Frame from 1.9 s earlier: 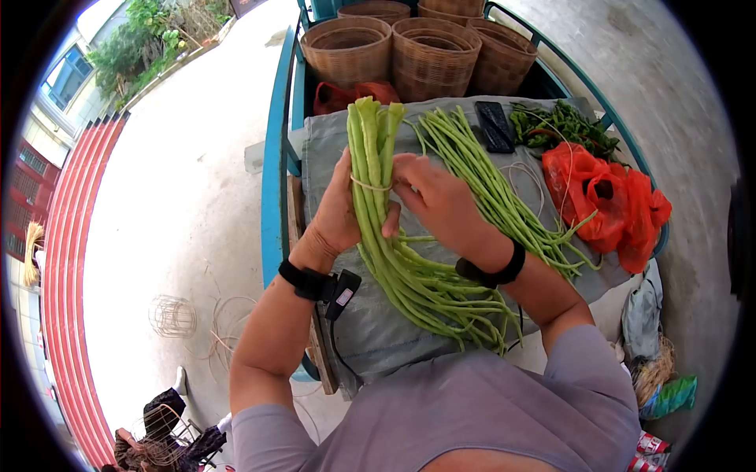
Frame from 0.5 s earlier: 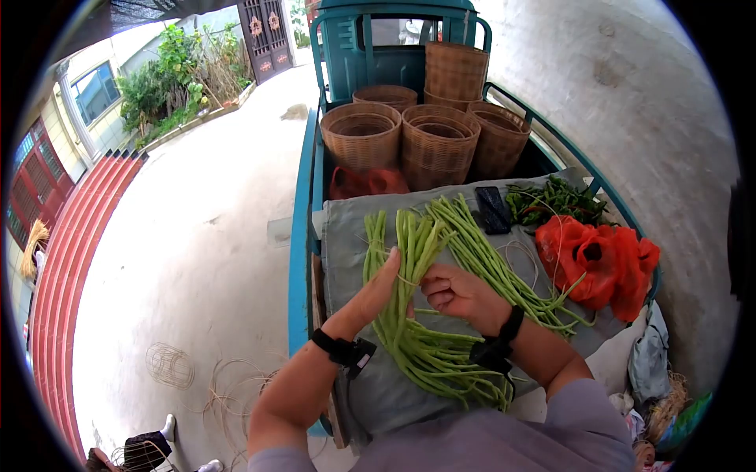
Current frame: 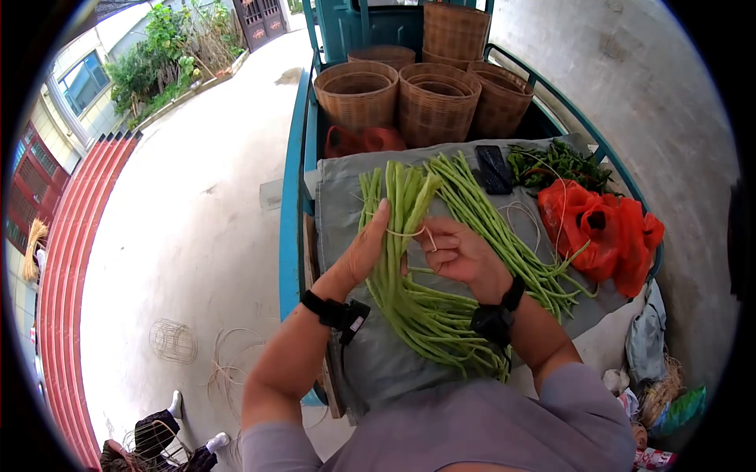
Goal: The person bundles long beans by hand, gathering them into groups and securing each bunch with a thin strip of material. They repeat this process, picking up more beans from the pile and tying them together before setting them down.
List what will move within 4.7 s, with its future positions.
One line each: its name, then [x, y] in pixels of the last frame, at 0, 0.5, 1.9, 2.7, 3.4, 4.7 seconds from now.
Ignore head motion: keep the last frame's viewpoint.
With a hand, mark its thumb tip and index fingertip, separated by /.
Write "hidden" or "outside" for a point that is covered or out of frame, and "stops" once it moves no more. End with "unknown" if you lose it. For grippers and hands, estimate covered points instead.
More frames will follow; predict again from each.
bunch of long beans: [399, 295] [397, 290] [399, 288] [394, 280] [387, 276] [419, 272]
thin tan tying strip: [408, 234] [398, 232] [402, 234] [387, 226] [369, 210] [395, 189]
left hand: [384, 199]/[419, 214] [376, 195]/[415, 204] [389, 196]/[419, 217] [351, 193]/[392, 213] [336, 203]/[371, 207] [389, 255]/[380, 257]
right hand: [431, 218]/[424, 221] [422, 229]/[419, 226] [418, 219]/[409, 219] [420, 223]/[416, 235] [381, 294]/[390, 228] [418, 245]/[424, 223]

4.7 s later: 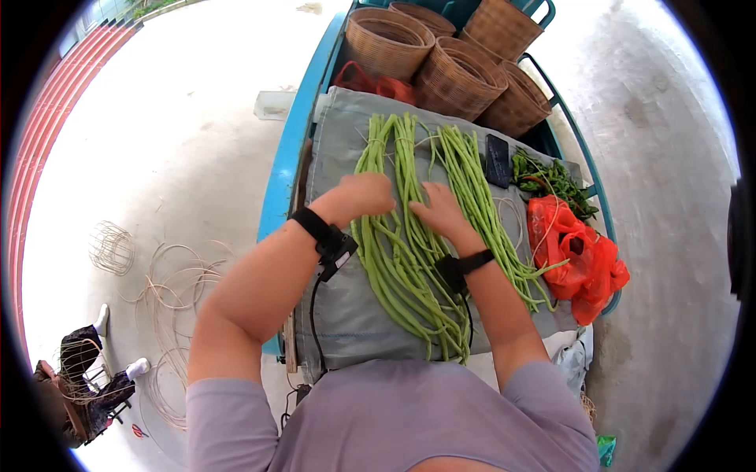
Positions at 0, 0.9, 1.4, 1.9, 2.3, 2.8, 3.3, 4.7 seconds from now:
bunch of long beans: [413, 230] [430, 217] stops
bunch of long beans: hidden hidden hidden [394, 208] [397, 211] [397, 211] [453, 209] [444, 206]
left hand: [390, 203]/[377, 202] [386, 183]/[382, 175] [412, 184]/[397, 189] [401, 152]/[410, 163] [404, 154]/[411, 160] [402, 155]/[408, 162] [416, 143]/[429, 149] [423, 137]/[440, 143]
right hand: [414, 204]/[425, 184] [443, 184]/[441, 171] [464, 192]/[462, 187] [462, 204]/[468, 191] [472, 183]/[483, 175] [484, 173]/[487, 170] [449, 219]/[456, 205] [442, 223]/[444, 205]

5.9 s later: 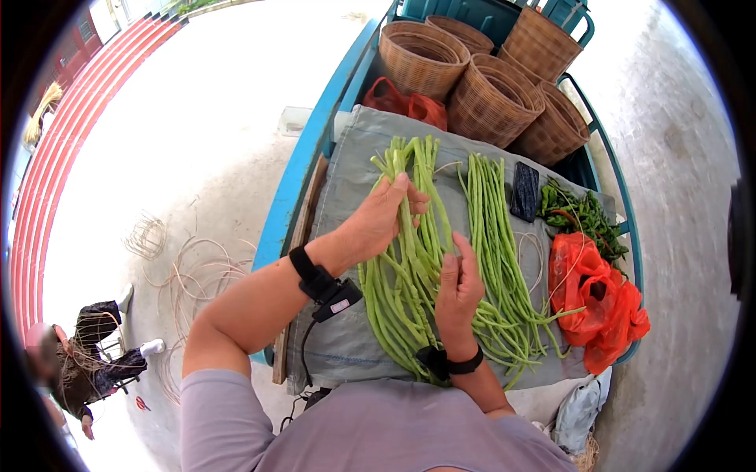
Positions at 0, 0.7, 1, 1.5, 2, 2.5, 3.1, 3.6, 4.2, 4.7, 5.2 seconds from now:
bunch of long beans: [425, 260] [413, 262] [409, 264] [411, 269] [408, 271] [418, 270] [410, 276] [408, 277] [405, 265] stops
left hand: [401, 175]/[416, 188] [418, 186]/[419, 196] [412, 177]/[414, 199] [419, 181]/[430, 197] [417, 176]/[433, 188] [419, 177]/[438, 175] [424, 177]/[432, 198] [419, 172]/[424, 187] [404, 173]/[409, 184] [409, 173]/[420, 181] [415, 172]/[435, 175]
right hand: [448, 257]/[457, 236] [393, 262]/[427, 223] [387, 271]/[404, 244] [473, 223]/[489, 222] [493, 227]/[501, 220] [430, 271]/[439, 262] [424, 261]/[430, 257] [422, 262]/[430, 256] [467, 220]/[480, 219] [487, 218]/[487, 213] [444, 253]/[441, 244]

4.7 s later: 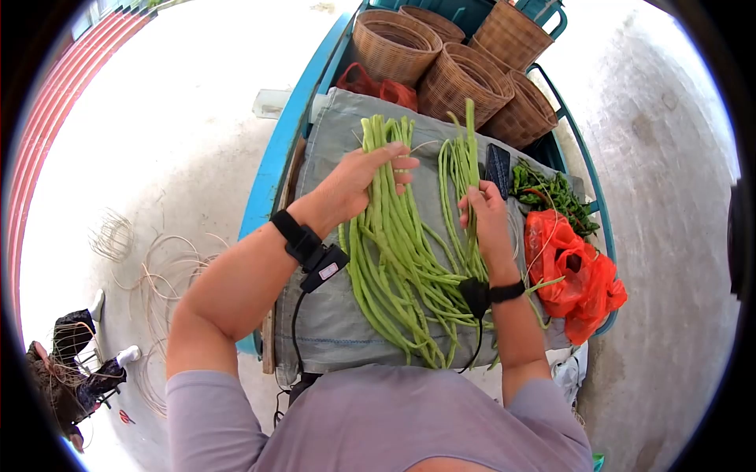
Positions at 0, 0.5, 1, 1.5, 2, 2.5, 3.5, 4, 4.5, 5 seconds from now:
left hand: [398, 143]/[406, 153] [406, 140]/[422, 146] [408, 140]/[422, 147] [401, 139]/[410, 148] [410, 157]/[405, 169] [398, 151]/[400, 155] [412, 148]/[422, 152] [408, 149]/[406, 160] [404, 154]/[407, 157] [405, 146]/[416, 155]
right hand: [469, 190]/[468, 186] [434, 221]/[429, 213] [413, 225]/[415, 214] [417, 223]/[423, 212] [445, 205]/[456, 201] [455, 205]/[457, 201] [444, 232]/[442, 225] [443, 227]/[444, 216] [492, 204]/[494, 201] [479, 217]/[486, 206]

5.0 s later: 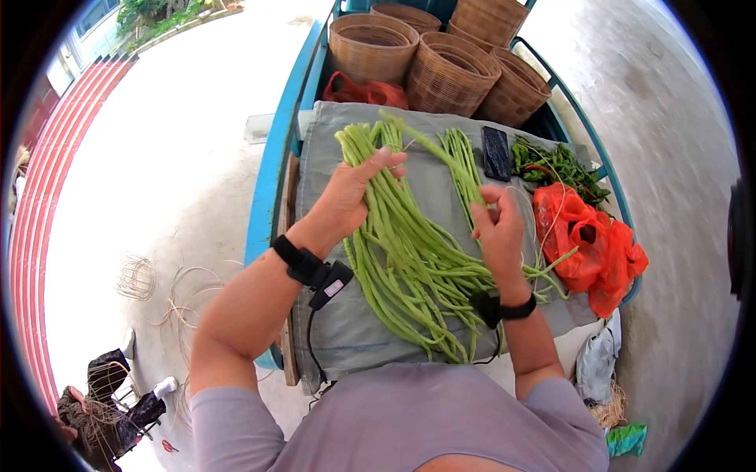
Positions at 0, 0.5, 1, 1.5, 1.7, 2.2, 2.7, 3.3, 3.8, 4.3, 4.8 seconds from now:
bunch of long beans: [399, 236] [401, 234] [385, 222] [397, 218] [392, 227] [414, 239] [401, 248] [398, 255] [399, 267] [398, 267] [394, 272]
thin tan tying strip: [516, 204] [516, 204] [516, 204] [516, 204] [516, 204] [526, 195] [513, 200] [419, 168] [401, 169] [382, 169] [390, 176]
left hand: [383, 149]/[398, 156] [380, 148]/[386, 157] [388, 158]/[389, 167] [412, 175]/[408, 169] [410, 188]/[411, 186] [410, 183]/[410, 184] [408, 183]/[409, 183] [417, 204]/[427, 173] [425, 212]/[425, 212] [439, 203]/[433, 231] [440, 222]/[434, 245]
right hand: [474, 206]/[479, 194] [432, 251]/[434, 233] [371, 238]/[416, 176] [387, 224]/[410, 187] [382, 231]/[405, 194] [506, 209]/[511, 203] [523, 224]/[526, 230] [428, 193]/[419, 183] [391, 225]/[376, 198] [425, 151]/[406, 131] [387, 180]/[365, 156]

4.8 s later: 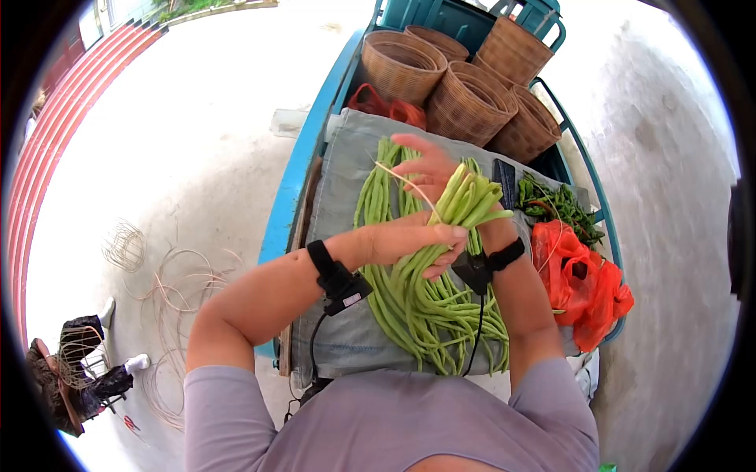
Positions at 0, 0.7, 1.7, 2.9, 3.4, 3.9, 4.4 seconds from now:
bunch of long beans: [416, 274] [422, 265] [409, 260] stops
thin tan tying strip: [416, 189] [448, 209] [431, 194] [438, 207] [439, 202] stops
left hand: [466, 234]/[454, 255] [437, 171]/[460, 199] [410, 161]/[438, 189] [425, 172]/[445, 207] [423, 170]/[443, 204] [428, 174]/[443, 209] [422, 173]/[440, 210]
right hand: [419, 191]/[403, 166] [464, 207]/[462, 203] [444, 233]/[442, 222] [441, 220]/[444, 209] [448, 211]/[447, 205] [442, 216]/[443, 211] [443, 212]/[447, 204]

